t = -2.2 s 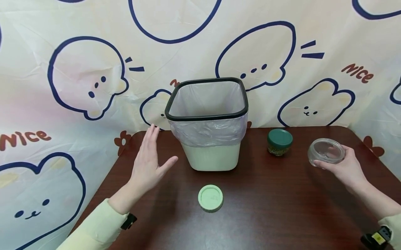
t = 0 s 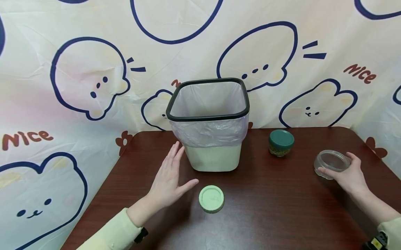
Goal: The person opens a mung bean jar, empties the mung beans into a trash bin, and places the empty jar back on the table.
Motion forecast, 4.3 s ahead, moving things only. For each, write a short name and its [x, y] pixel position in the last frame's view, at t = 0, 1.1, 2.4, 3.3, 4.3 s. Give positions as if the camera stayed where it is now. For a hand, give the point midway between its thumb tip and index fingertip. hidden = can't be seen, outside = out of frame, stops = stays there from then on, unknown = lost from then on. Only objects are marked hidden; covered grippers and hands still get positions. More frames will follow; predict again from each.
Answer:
left hand: [186, 163] [199, 166] unknown
right hand: [332, 160] [313, 143] [289, 143] [278, 143] [278, 143]

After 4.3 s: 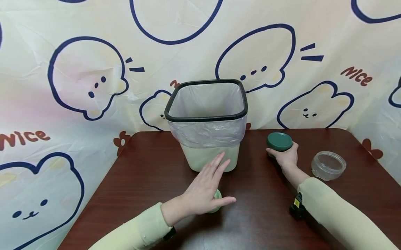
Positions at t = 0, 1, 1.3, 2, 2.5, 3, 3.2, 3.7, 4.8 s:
clear jar of mung beans: [279, 147] [292, 142] [295, 145] [299, 155] [295, 163] [291, 163] [291, 163] [287, 162] [284, 163]
dark green jar lid: [279, 141] [292, 135] [295, 137] [291, 148] [285, 158] [282, 159] [280, 159] [279, 157] [276, 158]
left hand: [228, 180] [243, 168] [249, 163] [262, 150] [271, 154] [274, 159] [274, 159] [274, 157] [271, 157]
right hand: [276, 144] [288, 138] [291, 140] [290, 152] [283, 161] [281, 163] [281, 163] [279, 162] [276, 163]

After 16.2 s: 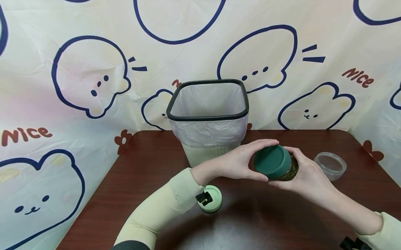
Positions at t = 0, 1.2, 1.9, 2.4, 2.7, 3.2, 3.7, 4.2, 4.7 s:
dark green jar lid: [273, 162] [272, 163] [271, 161] [267, 156] [255, 163] [247, 187] [246, 195] [246, 198] [244, 201]
left hand: [270, 161] [271, 163] [272, 161] [267, 155] [255, 161] [247, 187] [246, 196] [245, 198] [243, 202]
right hand: [271, 166] [272, 167] [272, 166] [273, 164] [278, 163] stops

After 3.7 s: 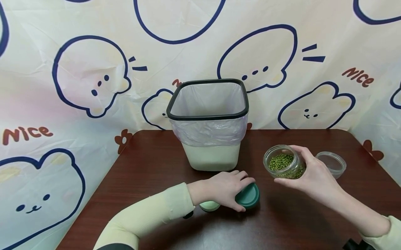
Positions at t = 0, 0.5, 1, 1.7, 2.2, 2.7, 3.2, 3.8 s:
left hand: [246, 195] [245, 198] [243, 201] [242, 199] [236, 184] [217, 141] [195, 99] [191, 99]

